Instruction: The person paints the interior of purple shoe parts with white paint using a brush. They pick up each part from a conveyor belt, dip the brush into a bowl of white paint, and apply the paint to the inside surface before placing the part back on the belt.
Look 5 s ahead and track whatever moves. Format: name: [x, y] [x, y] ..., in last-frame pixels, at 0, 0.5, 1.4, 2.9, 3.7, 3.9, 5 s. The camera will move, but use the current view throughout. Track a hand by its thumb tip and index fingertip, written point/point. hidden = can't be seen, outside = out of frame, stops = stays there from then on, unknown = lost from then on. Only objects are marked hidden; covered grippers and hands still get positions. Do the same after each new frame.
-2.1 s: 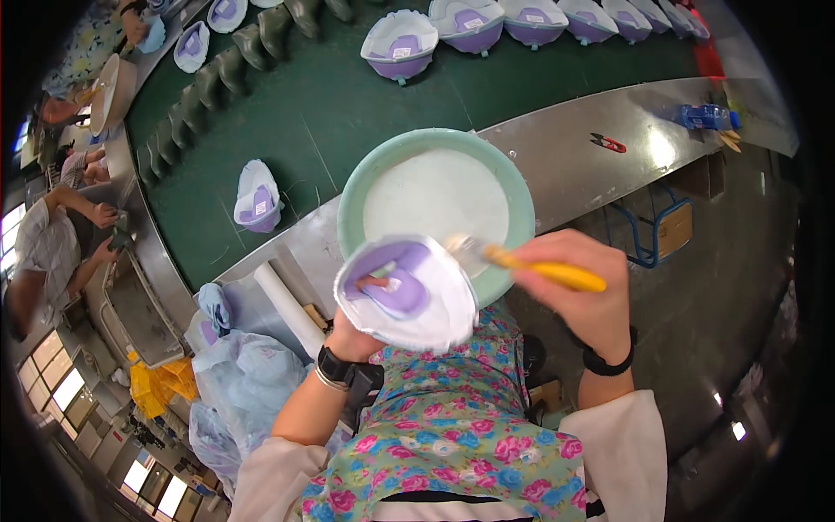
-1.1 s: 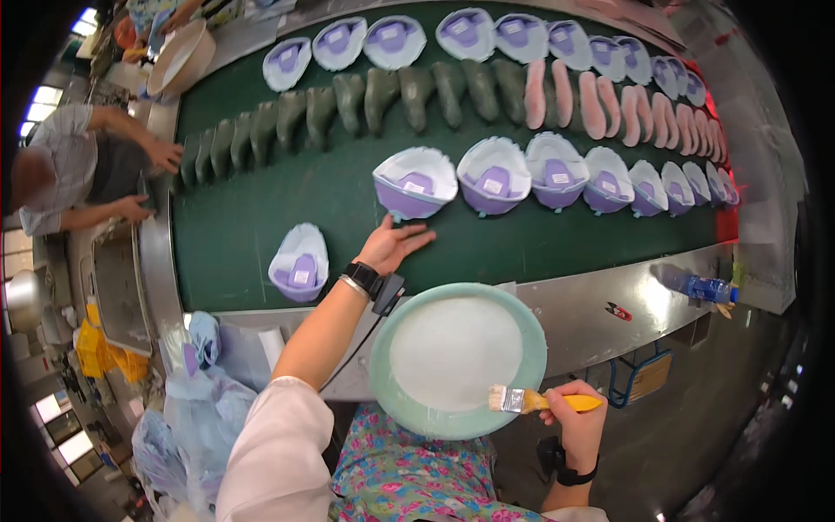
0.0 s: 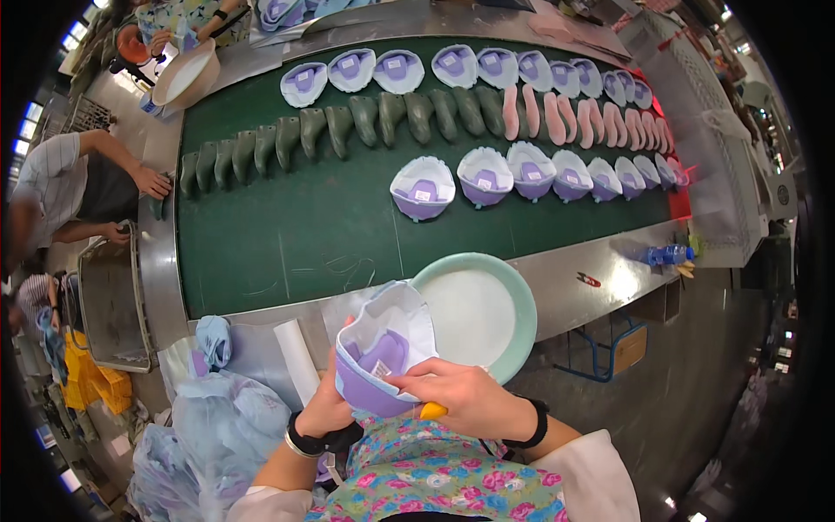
yellow-handled paintbrush: [432, 410] [507, 342] [517, 368] [521, 344] [428, 334] [412, 358] [483, 351]
purple and blue shoe upper: [385, 350] [409, 455] [455, 360] [387, 188] [410, 184] stops
purple and blue shoe upper: hidden hidden hidden [225, 262] [331, 238] [374, 299] [402, 383]
left hand: [379, 389]/[361, 333] [390, 477]/[409, 445] [422, 381]/[420, 350] [385, 217]/[374, 199] [316, 251]/[299, 243] [343, 330]/[333, 299] [380, 394]/[378, 366]
right hand: [420, 406]/[405, 387] [503, 343]/[507, 337] [517, 367]/[520, 366] [533, 333]/[533, 339] [409, 327]/[402, 305] [388, 361]/[375, 336] [480, 359]/[483, 344]

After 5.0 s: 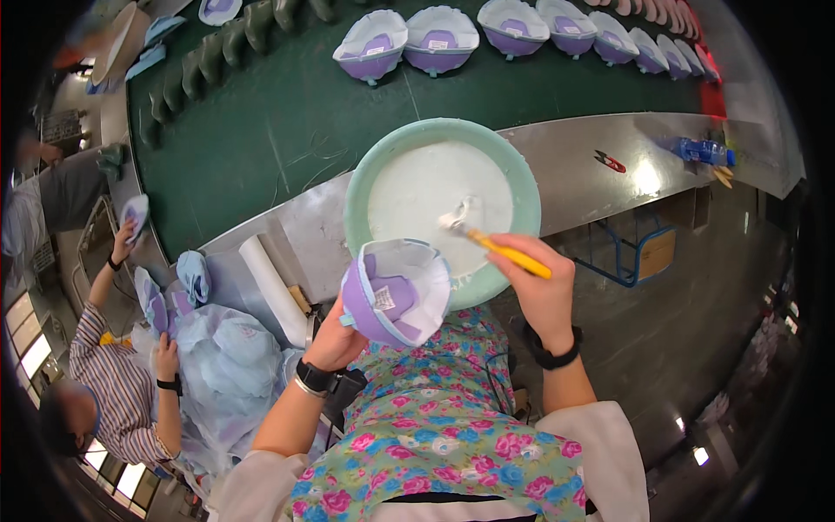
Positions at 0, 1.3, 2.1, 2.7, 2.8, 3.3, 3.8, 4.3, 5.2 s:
yellow-handled paintbrush: [496, 247] [444, 293] [502, 239] [349, 262] [340, 280] [435, 287] [467, 232] [491, 261] [439, 286]
purple and blue shoe upper: [397, 292] [427, 322] [335, 60] stops
purple and blue shoe upper: [133, 217] [133, 217] [133, 217] [156, 217] [162, 239] [312, 383] [361, 300] [405, 276] [416, 337]
left hand: [369, 311]/[368, 272] [419, 308]/[435, 296] [289, 160]/[272, 145] [274, 224]/[254, 178] [294, 259]/[275, 189] [346, 378]/[354, 341] [345, 320]/[344, 289] [372, 293]/[374, 260] [403, 305]/[419, 305]
right hand: [492, 258]/[496, 238] [460, 308]/[457, 283] [511, 224]/[516, 235] [326, 262]/[323, 238] [318, 291]/[305, 257] [407, 285]/[414, 269] [464, 240]/[470, 227] [487, 262]/[494, 256] [447, 299]/[444, 284]

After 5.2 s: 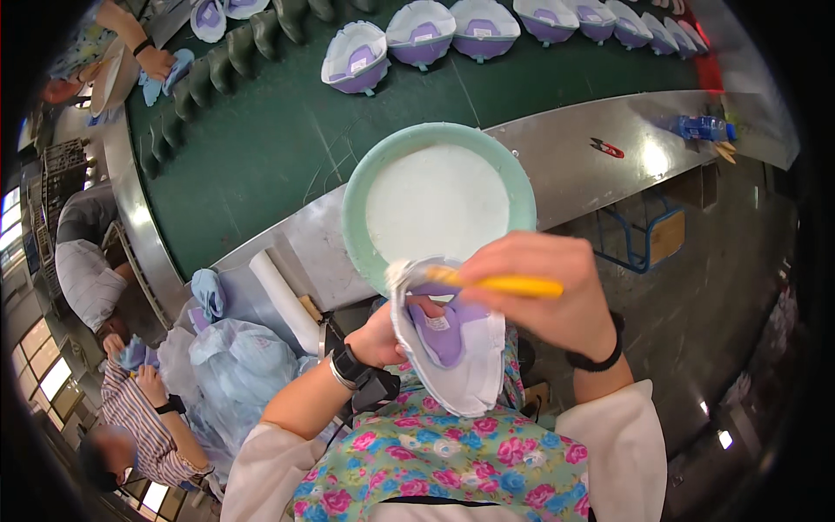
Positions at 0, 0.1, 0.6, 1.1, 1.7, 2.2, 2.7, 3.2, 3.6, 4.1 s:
yellow-handled paintbrush: [472, 281] [509, 253] [532, 248] [452, 205] [362, 273] [485, 261] [503, 231] [491, 221] [495, 231] [500, 289]
purple and blue shoe upper: [447, 337] [445, 324] [279, 89] [316, 69] stops
purple and blue shoe upper: [207, 292] [207, 292] [207, 292] [205, 291] [274, 243] [360, 397] [403, 402] [405, 315] [426, 291] [392, 262]
left hand: [430, 304]/[446, 304] [423, 299]/[437, 297] [292, 113]/[286, 99] [236, 291]/[204, 276] [303, 280]/[287, 204] [370, 396]/[381, 340] [386, 403]/[391, 372] [377, 341]/[372, 325] [398, 320]/[385, 282] [370, 293]/[354, 265]
right hand: [481, 294]/[478, 278] [507, 266]/[511, 253] [542, 236]/[546, 240] [457, 171]/[461, 204] [342, 296]/[344, 268] [468, 236]/[469, 230] [502, 237]/[507, 224] [489, 227]/[492, 212] [495, 245]/[496, 228] [494, 285]/[502, 277]

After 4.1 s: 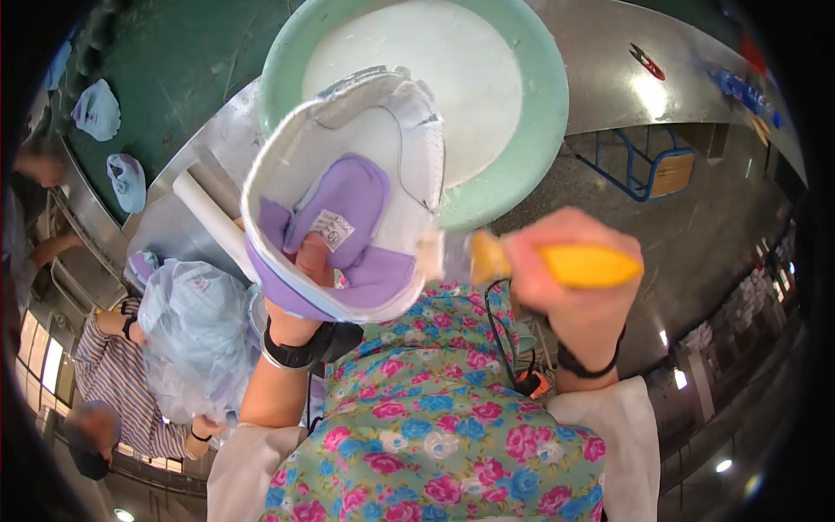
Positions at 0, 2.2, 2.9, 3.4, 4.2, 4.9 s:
yellow-handled paintbrush: [524, 260] [267, 234] [376, 298] [430, 309] [441, 158] [449, 299]
purple and blue shoe upper: [343, 196] outside stops
purple and blue shoe upper: [125, 181] [155, 158] [263, 299] [288, 335] [307, 265] [306, 214]
left hand: [316, 236]/[292, 192] [149, 148]/[140, 153] [295, 393]/[257, 237] [292, 377]/[276, 272] [286, 290]/[275, 238] [280, 248]/[252, 203]
right hand: [514, 250]/[529, 240] [231, 158]/[254, 183] [334, 306]/[314, 291] [334, 344]/[323, 327] [431, 170]/[439, 142] [423, 288]/[442, 285]

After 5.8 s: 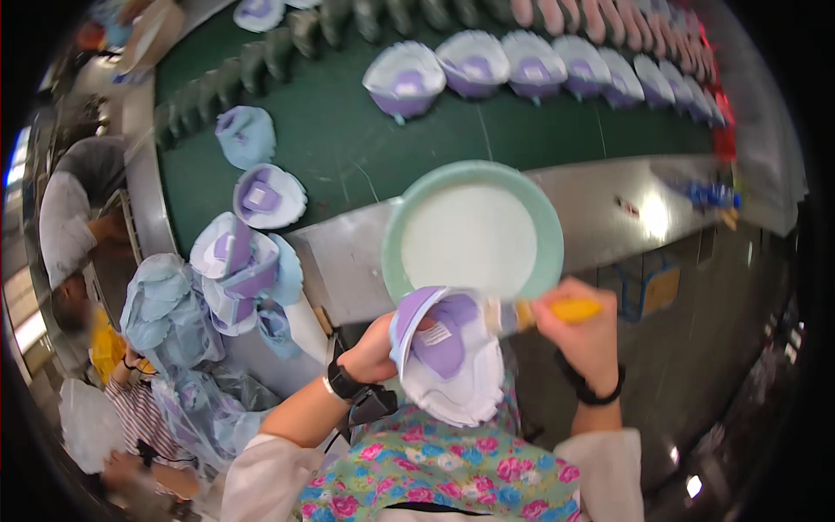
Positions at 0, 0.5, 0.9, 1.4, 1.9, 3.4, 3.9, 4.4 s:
yellow-handled paintbrush: [538, 313] [510, 274] [479, 264] [376, 294] [395, 362] [472, 355] [496, 314] [469, 320]
purple and blue shoe upper: [447, 355] [328, 92] stops
purple and blue shoe upper: [245, 136] [245, 136] [242, 144] [335, 236] [327, 290] [378, 322] [370, 325] [389, 350]
left hand: [421, 307]/[442, 304] [336, 142]/[327, 125] [242, 140]/[234, 137] [325, 283]/[330, 260] [336, 333]/[350, 293] [356, 340]/[350, 312] [343, 321]/[352, 309] [362, 318]/[383, 306]
right hand: [538, 310]/[544, 306] [512, 266]/[519, 271] [466, 248]/[462, 253] [331, 313]/[343, 262] [364, 344]/[367, 323] [468, 348]/[475, 346] [491, 328]/[497, 312] [465, 314]/[475, 309]

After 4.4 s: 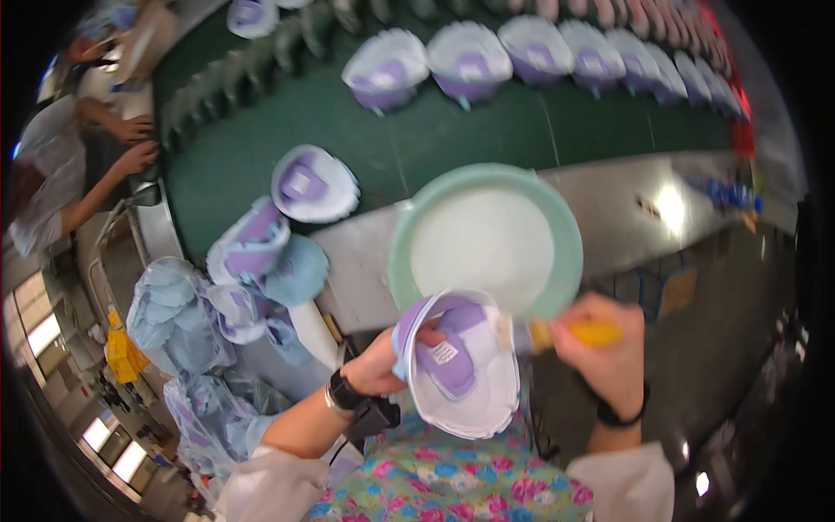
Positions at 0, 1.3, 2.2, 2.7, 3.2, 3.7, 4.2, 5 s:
yellow-handled paintbrush: [558, 334] [379, 319] [509, 280] [517, 308] [529, 374] [483, 395] [545, 335] [387, 274]
purple and blue shoe upper: [458, 363] [341, 99] stops
purple and blue shoe upper: [314, 184] [347, 223] [414, 404] [455, 336] [436, 313] [444, 371] [342, 237] [284, 132]
purple and blue shoe upper: [250, 239] [250, 239] [250, 239] [250, 239] [250, 239] [250, 239] [250, 239] [247, 187]
left hand: [431, 332]/[450, 316] [314, 292]/[300, 261] [393, 410]/[394, 380] [429, 351]/[428, 314] [410, 335]/[400, 304] [430, 359]/[435, 349] [325, 261]/[330, 245] [228, 203]/[230, 211]
right hand: [555, 328]/[564, 322] [360, 313]/[333, 282] [507, 285]/[513, 272] [520, 324]/[523, 303] [524, 366]/[533, 362] [489, 394]/[491, 379] [542, 324]/[550, 331] [364, 269]/[360, 266]

